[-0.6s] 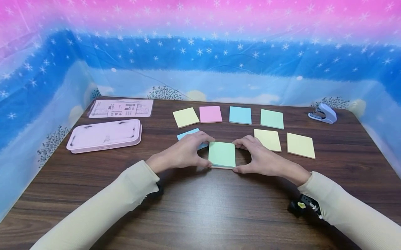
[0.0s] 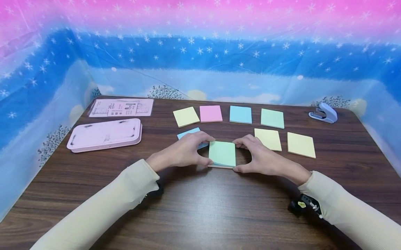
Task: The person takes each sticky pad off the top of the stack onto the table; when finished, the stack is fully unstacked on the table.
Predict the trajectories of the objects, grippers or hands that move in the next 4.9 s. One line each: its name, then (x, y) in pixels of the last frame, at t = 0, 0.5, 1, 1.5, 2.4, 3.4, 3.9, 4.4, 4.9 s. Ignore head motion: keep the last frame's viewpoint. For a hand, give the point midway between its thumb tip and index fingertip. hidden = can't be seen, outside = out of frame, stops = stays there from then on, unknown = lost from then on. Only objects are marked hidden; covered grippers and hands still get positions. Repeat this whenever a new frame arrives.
green sticky note pad: (222, 153) (222, 153) (221, 154) (220, 154) (219, 154) (196, 150) (176, 152) (164, 151) (163, 153)

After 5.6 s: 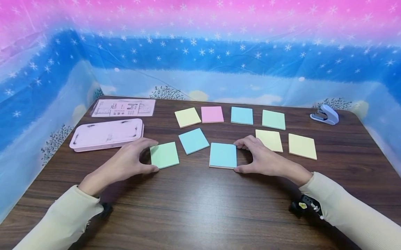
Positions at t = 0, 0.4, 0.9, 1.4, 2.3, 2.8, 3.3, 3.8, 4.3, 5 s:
blue sticky note pad: (223, 155) (223, 155) (223, 155) (223, 155) (225, 155) (225, 153) (225, 153) (223, 153) (220, 152) (220, 141)
left hand: (157, 154) (171, 148) (193, 144) (211, 148) (216, 153) (216, 153) (215, 152) (213, 151) (210, 150) (209, 140)

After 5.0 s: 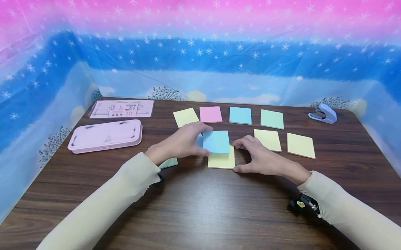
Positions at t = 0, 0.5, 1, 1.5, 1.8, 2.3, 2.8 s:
blue sticky note pad: (216, 142) (213, 139) (199, 150) (191, 164) (190, 170) (191, 177) (191, 180)
left hand: (207, 141) (204, 138) (191, 148) (182, 161) (182, 166) (183, 173) (183, 177)

